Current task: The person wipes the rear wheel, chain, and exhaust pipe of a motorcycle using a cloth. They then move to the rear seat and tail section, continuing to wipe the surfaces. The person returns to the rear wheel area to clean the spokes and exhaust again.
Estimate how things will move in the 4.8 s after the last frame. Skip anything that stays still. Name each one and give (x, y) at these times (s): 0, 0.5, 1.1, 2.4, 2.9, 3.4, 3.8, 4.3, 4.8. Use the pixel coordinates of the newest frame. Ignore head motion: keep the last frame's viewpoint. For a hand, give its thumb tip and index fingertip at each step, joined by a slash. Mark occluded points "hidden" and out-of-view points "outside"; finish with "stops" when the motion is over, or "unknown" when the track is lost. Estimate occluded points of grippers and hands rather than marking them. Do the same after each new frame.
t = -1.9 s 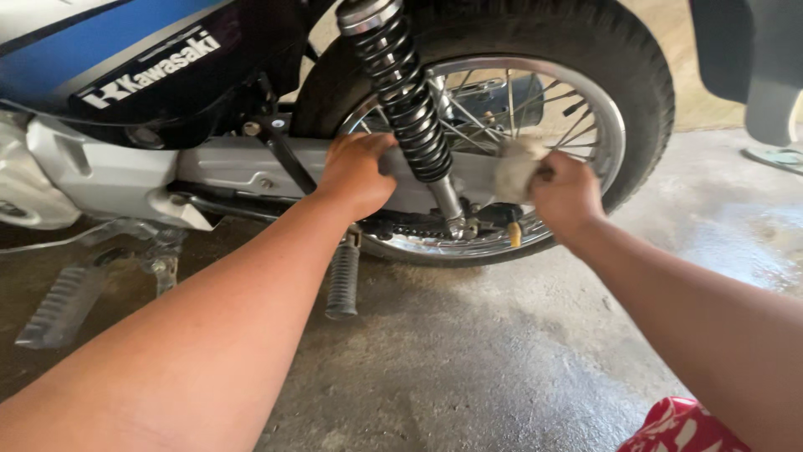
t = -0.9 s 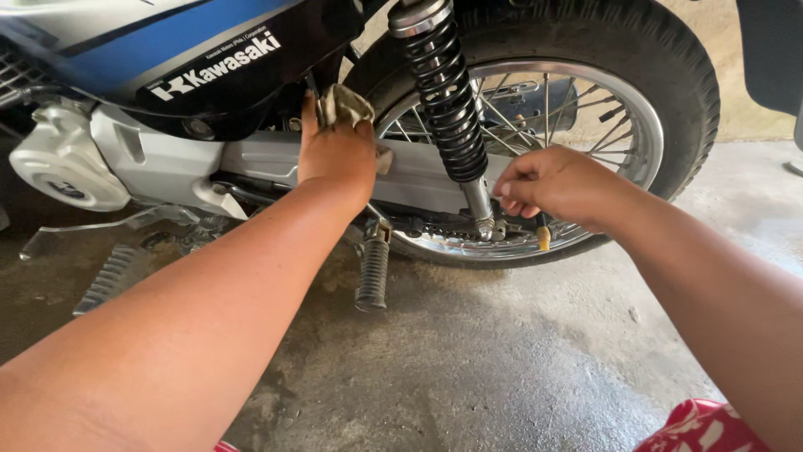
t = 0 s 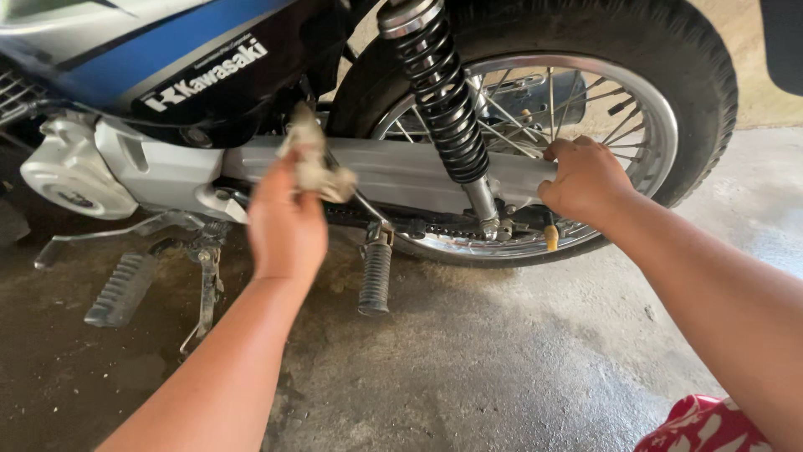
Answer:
beige cleaning cloth: (314, 161) (285, 145) (306, 136) (237, 177) (346, 118) (379, 198) (376, 218) (316, 147) (328, 167)
left hand: (306, 187)/(303, 149) (304, 172)/(306, 141) (298, 176)/(337, 140) (289, 183)/(254, 163) (385, 159)/(359, 118) (369, 213)/(367, 168) (371, 205)/(363, 201) (297, 121)/(304, 120) (313, 156)/(321, 153)
right hand: (548, 187)/(550, 156) (543, 198)/(544, 157) (539, 212)/(545, 163) (538, 210)/(547, 162) (541, 216)/(547, 163) (545, 210)/(552, 162) (540, 209)/(549, 158) (538, 209)/(546, 159) (532, 213)/(542, 160)

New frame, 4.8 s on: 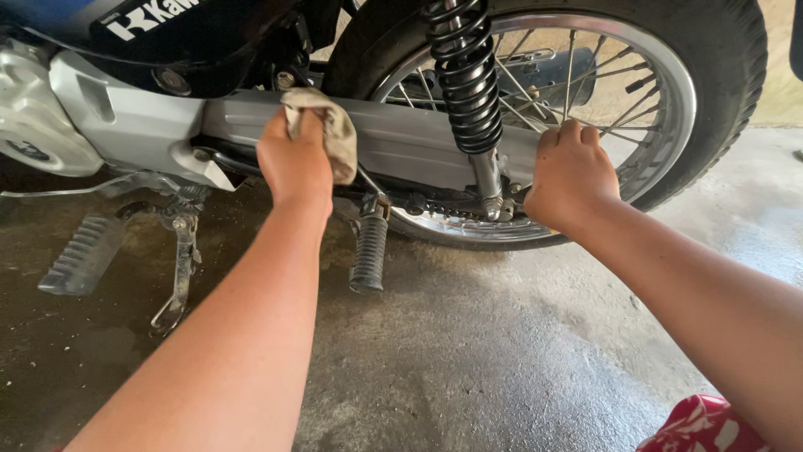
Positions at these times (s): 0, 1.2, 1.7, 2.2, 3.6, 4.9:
beige cleaning cloth: (326, 128) (348, 178) (330, 173) (336, 184) (480, 229) (375, 157)
left hand: (311, 114)/(320, 112) (337, 194)/(339, 179) (317, 185)/(321, 178) (322, 182)/(328, 178) (457, 210)/(450, 204) (408, 138)/(393, 129)
right hand: (543, 193)/(558, 138) (547, 195)/(558, 139) (549, 195)/(562, 139) (546, 192)/(563, 135) (554, 189)/(564, 136) (563, 201)/(570, 133)

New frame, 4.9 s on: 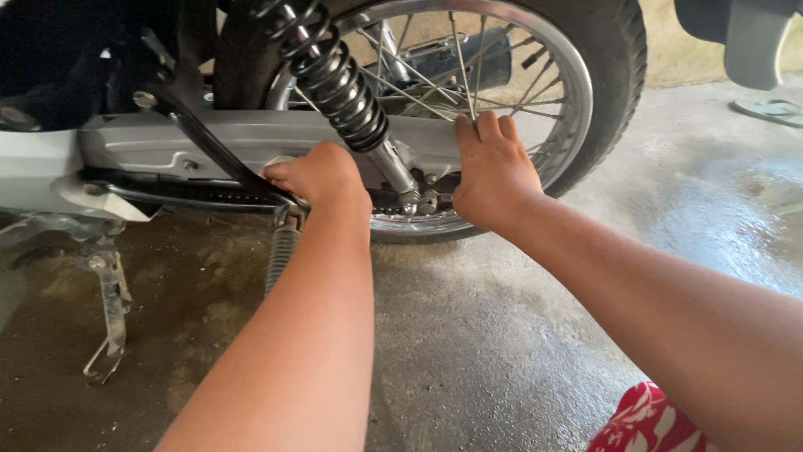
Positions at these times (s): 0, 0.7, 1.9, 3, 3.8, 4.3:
beige cleaning cloth: (281, 168) (394, 206) (465, 180) (437, 169) (475, 204) (469, 205)
left hand: (311, 144)/(297, 137) (373, 200)/(365, 191) (408, 169)/(387, 165) (409, 171)/(391, 166) (408, 168)/(384, 166) (410, 169)/(386, 171)
right hand: (470, 188)/(466, 118) (469, 181)/(463, 125) (431, 177)/(444, 174) (475, 162)/(465, 161) (483, 193)/(488, 183) (476, 194)/(487, 180)

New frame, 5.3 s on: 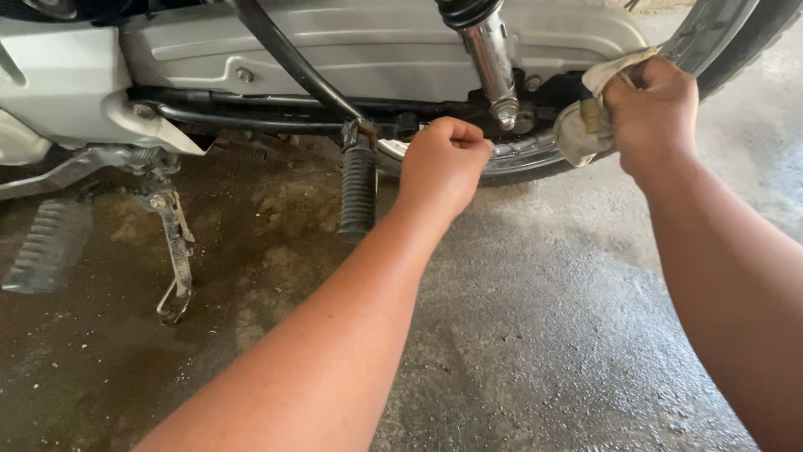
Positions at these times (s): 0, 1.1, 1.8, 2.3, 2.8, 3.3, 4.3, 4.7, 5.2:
beige cleaning cloth: (592, 113) (513, 148) (542, 104) (515, 145) (512, 100) (510, 153) (683, 78) (643, 100) (511, 160)
left hand: (489, 142)/(477, 139) (476, 194)/(469, 193) (482, 183)/(487, 187) (483, 154)/(487, 148) (482, 139)/(484, 126) (478, 139)/(486, 131) (507, 172)/(510, 181) (496, 205)/(502, 207) (454, 229)/(458, 229)
right hand: (599, 80)/(607, 76) (557, 109)/(571, 115) (527, 136)/(525, 102) (535, 113)/(529, 107) (531, 74)/(539, 66) (525, 118)/(518, 104) (706, 70)/(719, 50) (613, 136)/(633, 99) (491, 184)/(499, 179)

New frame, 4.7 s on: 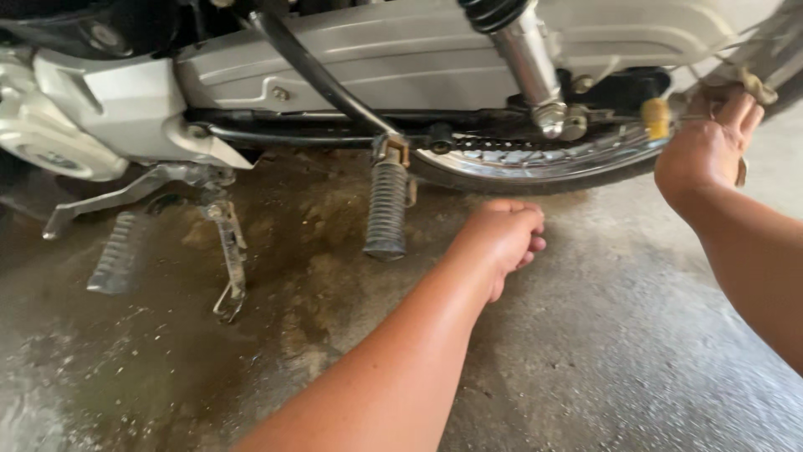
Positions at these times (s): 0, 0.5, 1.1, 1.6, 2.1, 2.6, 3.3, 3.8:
beige cleaning cloth: (728, 90) (563, 163) (521, 176) (509, 192) (477, 179) (498, 186) (637, 174) (711, 79)
left hand: (537, 217)/(545, 219) (490, 242)/(495, 242) (487, 251)/(489, 252) (478, 260)/(478, 261) (442, 264)/(442, 268) (433, 252)/(438, 262) (486, 245)/(491, 250) (519, 241)/(525, 246)
right hand: (687, 135)/(714, 90) (540, 189)/(549, 184) (505, 180)/(512, 182) (498, 176)/(503, 178) (510, 171)/(521, 167) (493, 178)/(499, 180) (658, 139)/(649, 139) (780, 83)/(755, 66)

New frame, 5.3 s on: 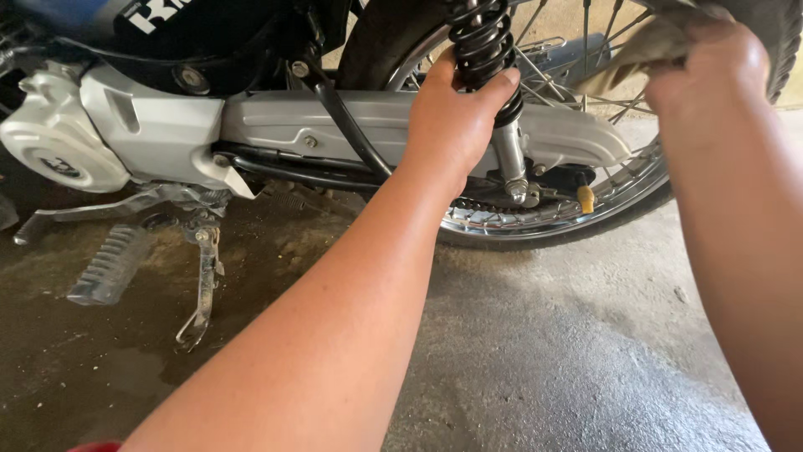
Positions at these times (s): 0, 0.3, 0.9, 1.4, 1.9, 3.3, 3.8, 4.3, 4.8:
beige cleaning cloth: (640, 53) (664, 79) (552, 28) hidden hidden (427, 41) (437, 62) (496, 45) (553, 28)
left hand: (517, 76)/(483, 50) (514, 72)/(481, 53) (513, 73)/(483, 58) (514, 76)/(484, 54) (516, 75)/(482, 44) (447, 44)/(439, 46) (434, 90)/(422, 50) (461, 95)/(464, 35) (467, 96)/(459, 39)
right hand: (729, 28)/(710, 12) (750, 71)/(732, 59) (603, 24)/(584, 22) outside (509, 16)/(486, 22) (512, 52)/(482, 53) (526, 55)/(504, 61) (485, 53)/(471, 58) (573, 14)/(560, 5)

